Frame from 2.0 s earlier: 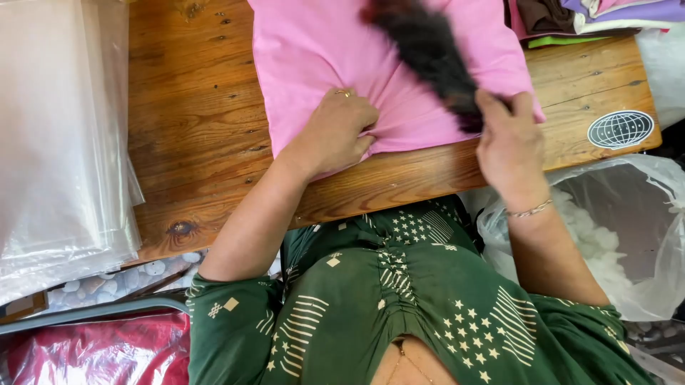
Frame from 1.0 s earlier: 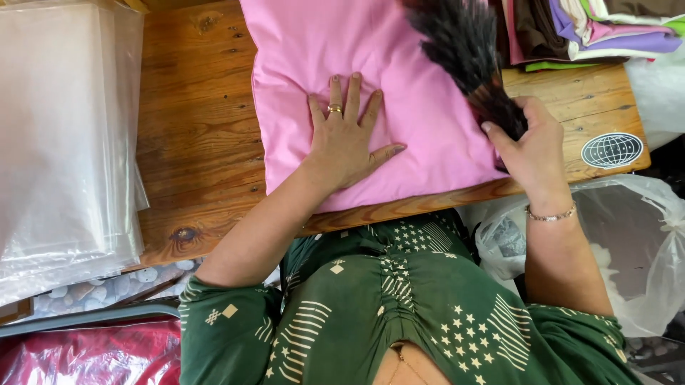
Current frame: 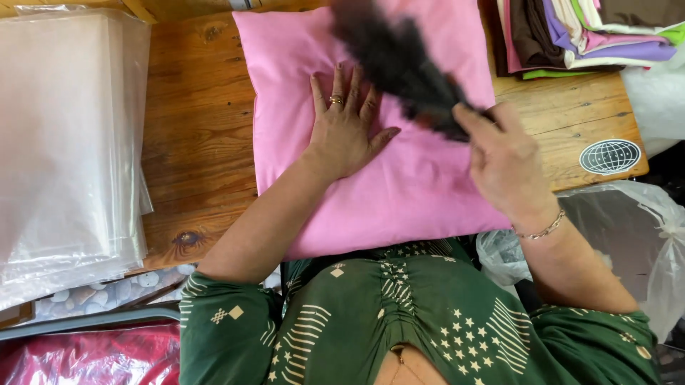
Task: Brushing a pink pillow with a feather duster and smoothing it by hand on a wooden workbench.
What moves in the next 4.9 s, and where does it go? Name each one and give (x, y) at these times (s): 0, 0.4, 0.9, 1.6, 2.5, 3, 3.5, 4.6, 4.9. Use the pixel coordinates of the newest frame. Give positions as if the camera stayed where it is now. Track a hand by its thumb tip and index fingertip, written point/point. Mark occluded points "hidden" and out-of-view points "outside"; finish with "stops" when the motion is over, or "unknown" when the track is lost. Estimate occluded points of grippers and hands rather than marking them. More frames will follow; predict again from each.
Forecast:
pink pillow: (375, 128) (375, 128) (375, 128) (383, 95) (383, 88) (383, 125) stops
dark feather duster: (409, 73) (485, 45) (470, 42) (494, 40) (382, 105) (443, 99) (469, 62) (404, 25) (384, 98)
left hand: (397, 130)/(377, 83) (395, 123)/(370, 66) (371, 94)/(332, 50) (349, 56)/(311, 11) (400, 127)/(390, 82) (404, 180)/(388, 126) (391, 126)/(377, 78) (401, 158)/(400, 102) (405, 157)/(390, 126)
right hand: (481, 138)/(457, 108) (522, 95)/(516, 67) (494, 84)/(496, 72) (497, 71)/(516, 42) (453, 136)/(433, 119) (495, 159)/(496, 134) (520, 116)/(504, 93) (453, 50)/(439, 33) (454, 132)/(436, 110)

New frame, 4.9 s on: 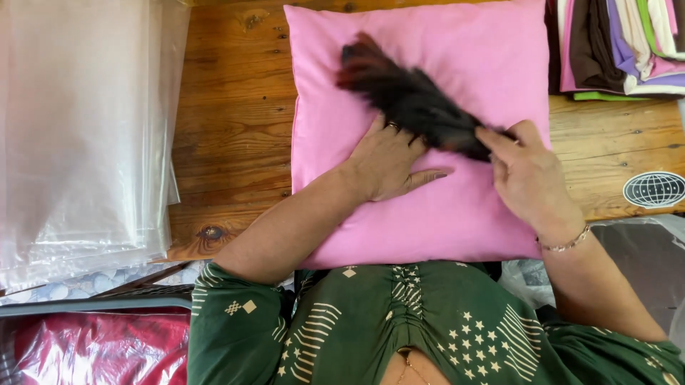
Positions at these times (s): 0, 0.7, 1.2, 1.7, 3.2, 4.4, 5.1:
pink pillow: (422, 134) (437, 143) (444, 92) (441, 93) (441, 93) (437, 144) (441, 146)
dark feather duster: (426, 109) (480, 60) (431, 70) (534, 76) (465, 53) (538, 85) (404, 137)
left hand: (445, 175)/(428, 138) (355, 94)/(345, 78) (426, 127)/(400, 70) (435, 143)/(415, 92) (459, 177)/(447, 103) (434, 132)/(420, 82) (430, 139)/(419, 89)
right hand: (497, 153)/(480, 128) (527, 130)/(535, 109) (487, 154)/(468, 117) (553, 143)/(557, 108) (516, 111)/(512, 82) (591, 142)/(577, 114) (485, 185)/(457, 153)

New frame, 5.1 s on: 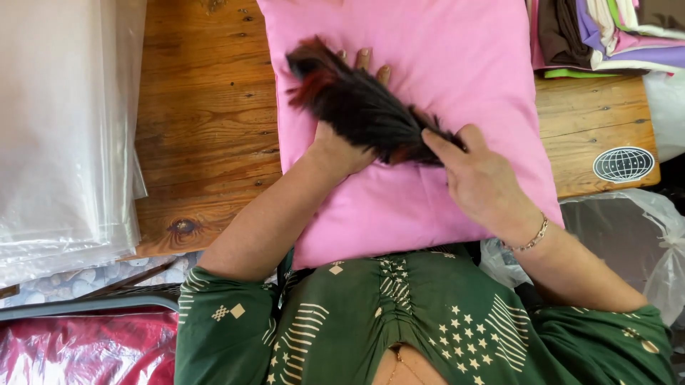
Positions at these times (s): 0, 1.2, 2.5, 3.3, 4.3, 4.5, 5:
pink pillow: (412, 126) hidden (382, 107) (382, 107) (369, 112) stops
dark feather duster: (375, 118) hidden (383, 140) (533, 80) (404, 85) (373, 86) (419, 67)
left hand: (402, 119)/(388, 68) (365, 99)/(345, 101) (387, 118)/(369, 75) (395, 123)/(368, 73) (411, 166)/(400, 171) (391, 96)/(359, 57) (378, 115)/(359, 65)

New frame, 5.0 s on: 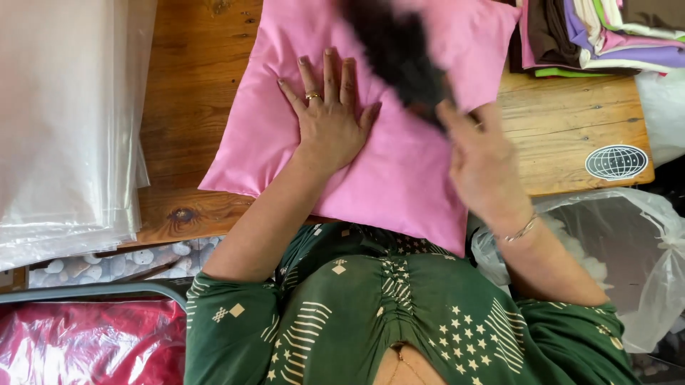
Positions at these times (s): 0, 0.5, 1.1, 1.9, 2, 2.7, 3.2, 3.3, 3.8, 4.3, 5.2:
pink pillow: (364, 109) (364, 109) (364, 109) (386, 117) (388, 114) (386, 119) (386, 119) (386, 119) (386, 119) (386, 119) (385, 95)
dark feather duster: (407, 64) (490, 48) (486, 71) (425, 108) (388, 128) (425, 75) (371, 105) (422, 62) (382, 80) (381, 92) (480, 39)
left hand: (371, 112)/(353, 64) (377, 105)/(347, 58) (377, 104)/(345, 59) (387, 125)/(363, 74) (386, 123)/(367, 69) (385, 120)/(369, 71) (382, 123)/(368, 97) (385, 122)/(368, 83) (387, 121)/(366, 73) (383, 125)/(368, 82) (347, 57)/(354, 58)
right hand: (461, 140)/(442, 109) (512, 129)/(502, 94) (494, 144)/(517, 113) (486, 187)/(477, 155) (474, 186)/(459, 162) (492, 122)/(475, 100) (453, 139)/(436, 108) (487, 117)/(472, 84) (459, 118)/(441, 90) (457, 148)/(440, 118) (521, 90)/(527, 44)

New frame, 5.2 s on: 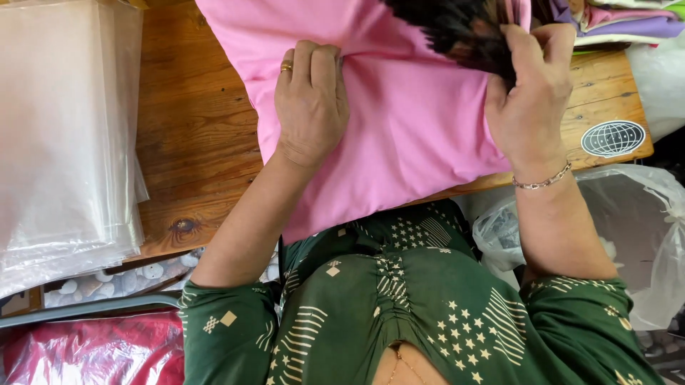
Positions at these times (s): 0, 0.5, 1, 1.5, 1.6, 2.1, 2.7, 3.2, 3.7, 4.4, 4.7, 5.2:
pink pillow: (369, 91) (363, 92) (363, 92) (363, 92) (363, 92) (358, 94) (354, 96) (375, 108) (375, 108) (375, 108) (354, 132) (353, 126)
dark feather duster: (458, 27) (405, 100) (387, 109) (469, 38) (391, 74) (485, 51) (477, 17) (358, 68) (392, 43) (464, 45) (436, 80) (495, 47)
left hand: (327, 57)/(334, 58) (388, 125)/(354, 63) (394, 132)/(350, 63) (394, 132)/(351, 65) (394, 133)/(348, 65) (397, 135)/(365, 73) (362, 108)/(316, 67) (387, 117)/(337, 62) (387, 120)/(353, 68) (383, 125)/(354, 76) (352, 152)/(330, 104) (415, 153)/(409, 94)
right hand: (505, 74)/(505, 27) (475, 160)/(461, 131) (469, 166)/(445, 137) (501, 108)/(489, 78) (459, 136)/(440, 110) (491, 99)/(507, 85) (494, 32)/(492, 16) (415, 108)/(399, 91) (451, 94)/(428, 66) (474, 91)/(487, 61) (482, 142)/(477, 115) (525, 102)/(511, 74)

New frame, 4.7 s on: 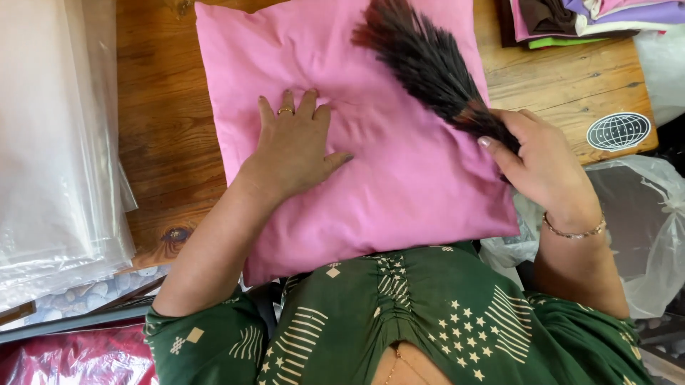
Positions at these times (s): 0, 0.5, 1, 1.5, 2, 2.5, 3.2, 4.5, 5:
dark feather duster: (441, 77) (502, 39) (475, 32) (416, 51) (446, 92) (451, 25) (366, 60) (381, 115) (417, 23)
left hand: (354, 155)/(328, 103) (420, 156)/(413, 93) (418, 158)/(410, 96) (402, 162)/(373, 72) (383, 108)/(339, 59) (304, 65)/(296, 82) (402, 97)/(343, 37) (418, 148)/(406, 95) (415, 146)/(400, 91)
right hand: (490, 144)/(484, 114) (533, 97)/(518, 68) (518, 90)/(510, 58) (487, 100)/(469, 74) (464, 176)/(482, 128) (523, 80)/(507, 33) (433, 108)/(410, 85) (459, 127)/(433, 117) (482, 64)/(463, 39)

